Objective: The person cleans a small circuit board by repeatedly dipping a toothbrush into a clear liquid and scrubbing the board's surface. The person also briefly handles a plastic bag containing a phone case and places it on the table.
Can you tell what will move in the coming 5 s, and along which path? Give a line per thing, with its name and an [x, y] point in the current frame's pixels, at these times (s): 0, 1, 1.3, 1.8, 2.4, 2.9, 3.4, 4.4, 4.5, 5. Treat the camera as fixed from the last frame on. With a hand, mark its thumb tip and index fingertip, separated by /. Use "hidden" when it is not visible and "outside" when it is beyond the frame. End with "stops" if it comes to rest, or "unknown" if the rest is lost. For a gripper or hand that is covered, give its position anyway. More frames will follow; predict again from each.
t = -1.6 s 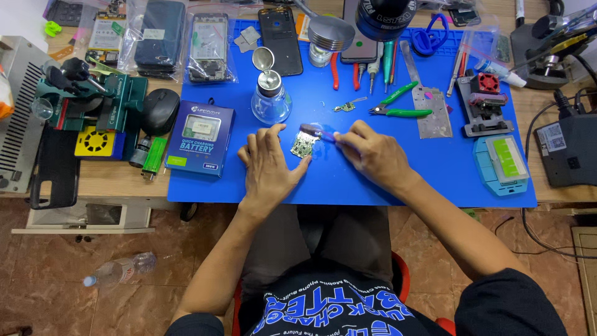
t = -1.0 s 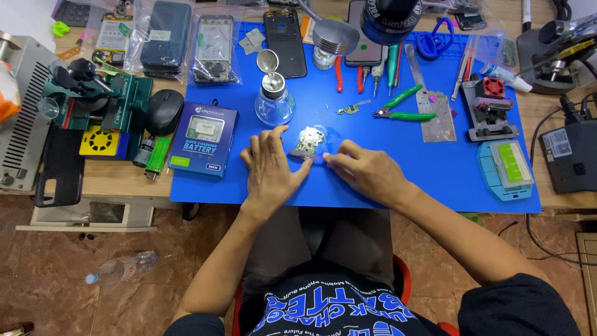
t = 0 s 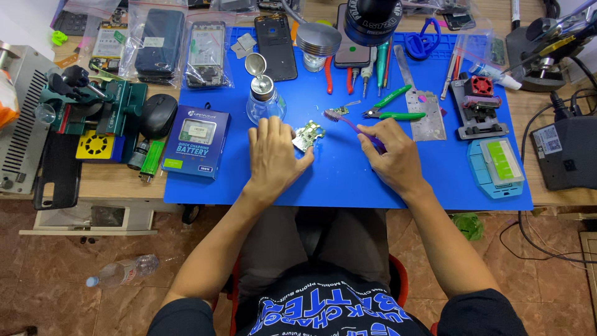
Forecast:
purple toothbrush: [355, 128] [325, 148] [329, 134] [328, 132] [322, 151] [320, 158] [321, 155] [318, 156] [334, 139] [337, 144]
left hand: [310, 153]/[290, 141] [303, 160]/[286, 149] [304, 160]/[287, 152] [303, 159]/[287, 152] [303, 160]/[286, 153] [303, 161]/[284, 143] [303, 160]/[299, 112] [302, 164]/[290, 109] stops
right hand: [359, 134]/[356, 130] [332, 151]/[337, 152] [336, 135]/[340, 139] [333, 136]/[338, 138] [331, 153]/[335, 154] [330, 161]/[332, 161] [329, 157]/[332, 157] [329, 159]/[330, 159] [341, 142]/[343, 143] [344, 146]/[347, 148]

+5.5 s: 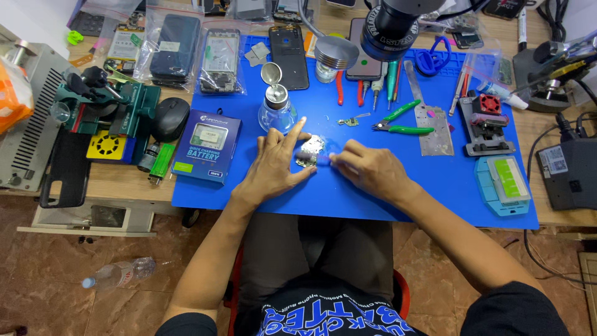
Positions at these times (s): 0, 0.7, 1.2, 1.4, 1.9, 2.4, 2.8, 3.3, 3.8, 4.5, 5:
purple toothbrush: [329, 160] [332, 152] [331, 155] [342, 147] [346, 157] [349, 136] [322, 101] [313, 103] [311, 104] [340, 163] [334, 152]
left hand: [314, 172]/[304, 119] [314, 171]/[302, 118] [315, 171]/[302, 116] [314, 170]/[302, 117] [313, 171]/[302, 117] [313, 172]/[302, 118] [284, 110]/[256, 87] [284, 108]/[264, 93] [283, 109]/[263, 92] [312, 166]/[300, 145] [309, 169]/[300, 143]
right hand: [338, 163]/[340, 163] [340, 155]/[341, 156] [340, 159]/[341, 159] [349, 150]/[352, 152] [353, 162]/[356, 162] [356, 140]/[356, 140] [330, 108]/[326, 102] [319, 110]/[316, 104] [318, 112]/[315, 109] [346, 166]/[349, 165] [339, 155]/[346, 157]

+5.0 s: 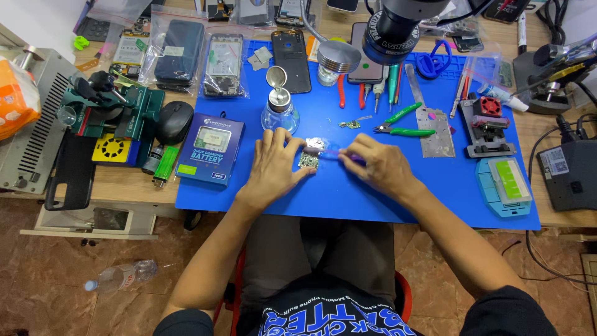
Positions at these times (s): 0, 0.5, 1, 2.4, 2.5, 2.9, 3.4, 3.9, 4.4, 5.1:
purple toothbrush: [337, 155] [339, 151] [338, 148] [349, 161] [341, 171] [346, 154] [342, 151] [347, 150] [361, 148] [357, 154]
right hand: [342, 158]/[349, 159] [343, 151]/[350, 153] [342, 149]/[347, 152] [357, 162]/[361, 163] [350, 173]/[352, 177] [352, 155]/[356, 158] [349, 151]/[354, 155] [352, 149]/[357, 153] [366, 149]/[369, 150] [362, 159]/[362, 157]

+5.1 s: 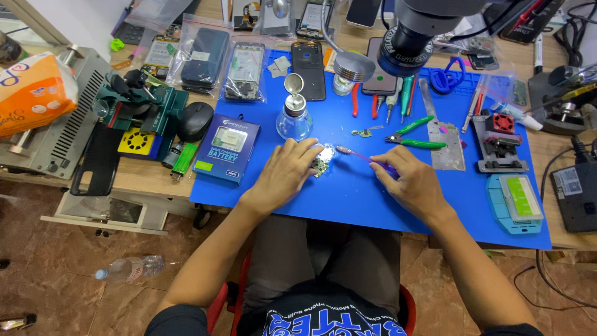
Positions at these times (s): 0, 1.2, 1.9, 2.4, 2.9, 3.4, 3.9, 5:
purple toothbrush: [368, 160] [336, 169] [356, 164] [364, 160] [342, 165] [339, 168] [337, 175] [345, 141]
small circuit board: [322, 161] [316, 156] [319, 163] [305, 177] [318, 160] stops
left hand: [315, 171]/[319, 150] [308, 169]/[304, 145] [324, 174]/[309, 160] [306, 189]/[295, 172] [323, 170]/[302, 142] [313, 177]/[302, 144] [312, 177]/[302, 143] [301, 138]/[285, 113]
right hand: [373, 165]/[372, 163] [343, 174]/[345, 174] [364, 170]/[362, 166] [370, 168]/[368, 165] [351, 171]/[351, 170] [349, 174]/[348, 174] [348, 181]/[346, 180] [351, 146]/[349, 145]

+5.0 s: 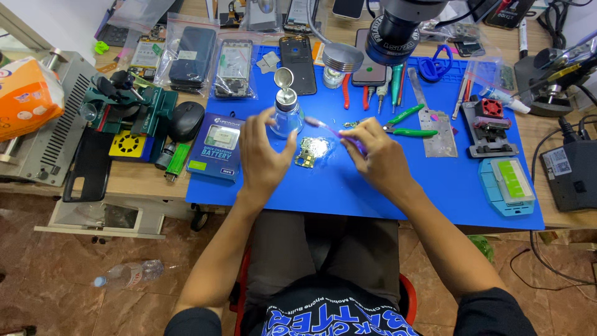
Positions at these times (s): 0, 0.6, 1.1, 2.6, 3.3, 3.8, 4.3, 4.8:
purple toothbrush: [337, 133] [321, 103] [316, 105] [334, 157] [326, 155] [336, 159] [328, 162] [337, 156]
left hand: [293, 133]/[275, 109] [296, 109]/[277, 91] [294, 109]/[277, 92] [314, 168]/[298, 155] [313, 167]/[297, 160] [313, 167]/[298, 159] [312, 169]/[301, 153] [312, 168]/[301, 153]
right hand: [343, 138]/[341, 137] [325, 109]/[324, 103] [325, 112]/[322, 110] [339, 159]/[350, 161] [334, 160]/[340, 159] [342, 157]/[353, 162] [337, 163]/[345, 165] [343, 158]/[352, 159]

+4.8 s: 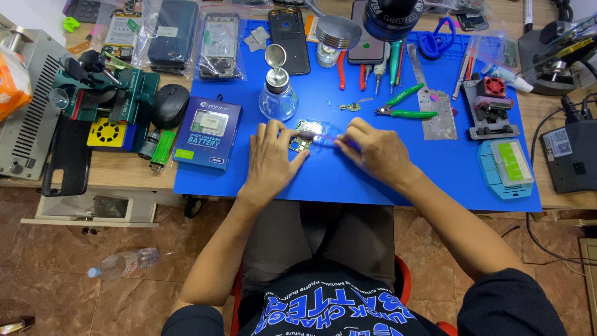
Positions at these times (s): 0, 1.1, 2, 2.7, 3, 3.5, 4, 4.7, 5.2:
purple toothbrush: [332, 140] [330, 150] [323, 143] [333, 146] [335, 142] [332, 130] [335, 122] [328, 118] [324, 125]
left hand: [306, 153]/[294, 137] [277, 151]/[297, 136] [305, 158]/[302, 144] [303, 157]/[302, 143] [284, 147]/[292, 135] [285, 147]/[291, 129] [286, 147]/[292, 124] [295, 154]/[299, 136] [304, 155]/[299, 146]
right hand: [338, 141]/[348, 143] [336, 148]/[348, 154] [330, 145]/[340, 149] [339, 148]/[349, 152] [343, 142]/[354, 149] [338, 127]/[345, 128] [341, 118]/[347, 117] [331, 118]/[339, 116] [328, 123]/[338, 123]

